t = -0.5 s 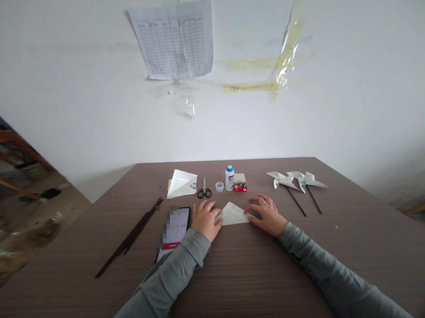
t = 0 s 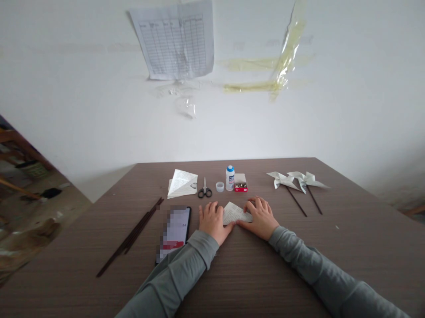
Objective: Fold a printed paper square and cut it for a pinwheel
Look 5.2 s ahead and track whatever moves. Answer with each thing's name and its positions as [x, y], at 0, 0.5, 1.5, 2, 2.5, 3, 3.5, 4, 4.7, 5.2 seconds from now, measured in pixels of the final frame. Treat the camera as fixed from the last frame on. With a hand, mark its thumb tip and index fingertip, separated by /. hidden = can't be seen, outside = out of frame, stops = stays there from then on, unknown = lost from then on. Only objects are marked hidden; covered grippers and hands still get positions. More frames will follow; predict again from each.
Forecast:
left hand: [229, 223]/[224, 214] [227, 224]/[223, 211] [208, 226]/[210, 214] [207, 221]/[212, 213] [211, 216]/[216, 211] [211, 217]/[217, 212] [212, 217]/[217, 214] [212, 217]/[216, 214] [217, 213]/[220, 216] [217, 220]/[222, 213]
right hand: [237, 222]/[242, 214] [239, 221]/[242, 213] [258, 221]/[255, 212] [256, 217]/[251, 210] [250, 210]/[245, 207] [247, 212]/[244, 209] [247, 213]/[243, 209] [249, 212]/[247, 211] [246, 215]/[249, 220] [248, 216]/[243, 215]

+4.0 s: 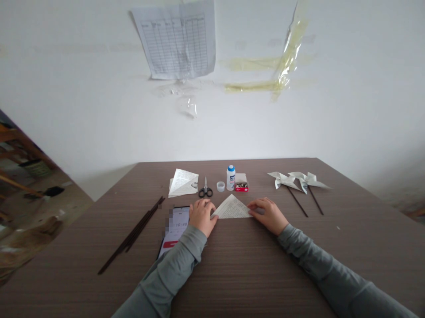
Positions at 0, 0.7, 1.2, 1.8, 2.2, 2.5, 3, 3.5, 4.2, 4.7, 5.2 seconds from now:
left hand: [211, 216]/[216, 213] [217, 212]/[220, 216] [217, 219]/[221, 213] [229, 224]/[233, 212] [227, 224]/[231, 210] [228, 223]/[223, 206] [227, 223]/[215, 205] [227, 221]/[231, 208] [226, 222]/[217, 205] [225, 221]/[215, 204] [217, 217]/[219, 204]
right hand: [249, 211]/[246, 211] [246, 214]/[249, 220] [247, 215]/[243, 215] [238, 221]/[227, 215] [240, 222]/[231, 208] [246, 220]/[241, 204] [249, 219]/[245, 202] [239, 220]/[226, 209] [247, 217]/[240, 203] [247, 215]/[242, 202] [251, 210]/[248, 215]

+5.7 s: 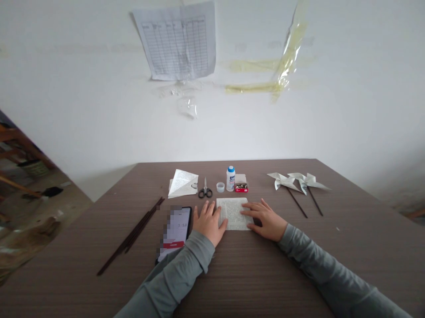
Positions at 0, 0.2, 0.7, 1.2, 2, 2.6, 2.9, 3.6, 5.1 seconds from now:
left hand: [221, 219]/[223, 209] [219, 219]/[223, 209] [232, 234]/[231, 216] [234, 237]/[230, 217] [231, 232]/[230, 218] [228, 225]/[227, 217] [223, 218]/[226, 222] [221, 216]/[227, 211] [222, 215]/[229, 213]
right hand: [250, 225]/[237, 214] [249, 223]/[239, 217] [252, 229]/[239, 218] [250, 227]/[239, 216] [246, 229]/[239, 224] [247, 217]/[245, 221] [249, 215]/[246, 217] [249, 211]/[249, 214] [250, 212]/[245, 213]

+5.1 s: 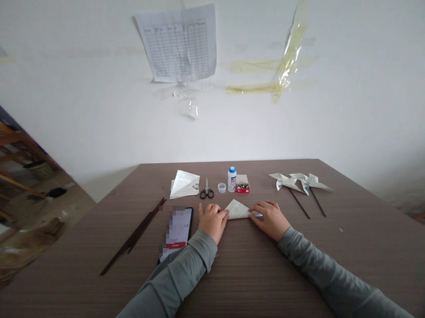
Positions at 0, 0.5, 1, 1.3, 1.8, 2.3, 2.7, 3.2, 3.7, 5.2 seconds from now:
left hand: [223, 215]/[230, 213] [223, 215]/[229, 214] [222, 215]/[228, 217] [222, 215]/[227, 218] [225, 217]/[231, 213] [225, 216]/[230, 213] [229, 215]/[229, 214] [228, 216]/[232, 210] [231, 217]/[234, 209] [232, 218]/[234, 208]
right hand: [251, 213]/[246, 213] [251, 213]/[246, 214] [250, 213]/[246, 215] [250, 214]/[245, 216] [250, 213]/[245, 216] [249, 214]/[245, 216] [246, 211]/[247, 216] [247, 212]/[246, 214] [243, 215]/[246, 215] [263, 218]/[256, 202]

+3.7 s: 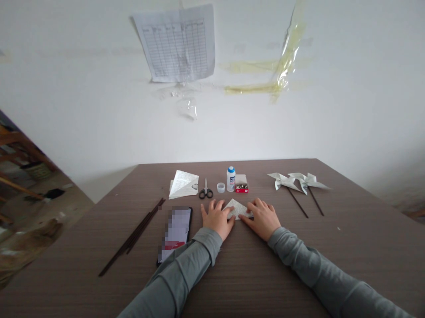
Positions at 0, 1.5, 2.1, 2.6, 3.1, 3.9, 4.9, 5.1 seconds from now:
left hand: [231, 217]/[234, 208] [231, 217]/[233, 208] [231, 217]/[233, 208] [234, 218]/[234, 208] [230, 219]/[230, 211] [216, 219]/[220, 216] [225, 219]/[229, 214] [228, 219]/[229, 214]
right hand: [243, 214]/[246, 214] [262, 217]/[255, 201] [251, 210]/[244, 207] [243, 217]/[239, 207] [244, 217]/[239, 206] [244, 217]/[240, 206] [243, 217]/[239, 209] [241, 218]/[239, 208]

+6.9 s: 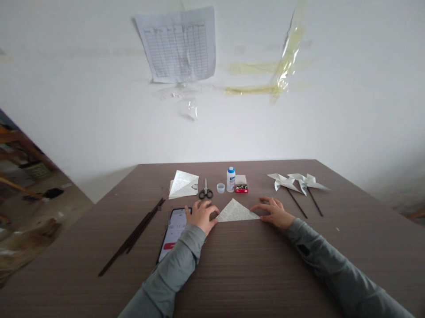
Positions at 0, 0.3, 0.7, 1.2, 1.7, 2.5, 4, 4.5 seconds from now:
left hand: [214, 221]/[219, 217] [212, 221]/[219, 215] [211, 220]/[222, 214] [225, 220]/[221, 212] [230, 219]/[220, 208] [220, 221]/[215, 211] [213, 220]/[215, 211] [217, 221]/[221, 212]
right hand: [260, 219]/[250, 212] [262, 219]/[251, 212] [257, 218]/[251, 212] [241, 218]/[246, 212] [239, 218]/[246, 211] [252, 218]/[251, 210] [255, 213]/[250, 212] [251, 215]/[245, 208]

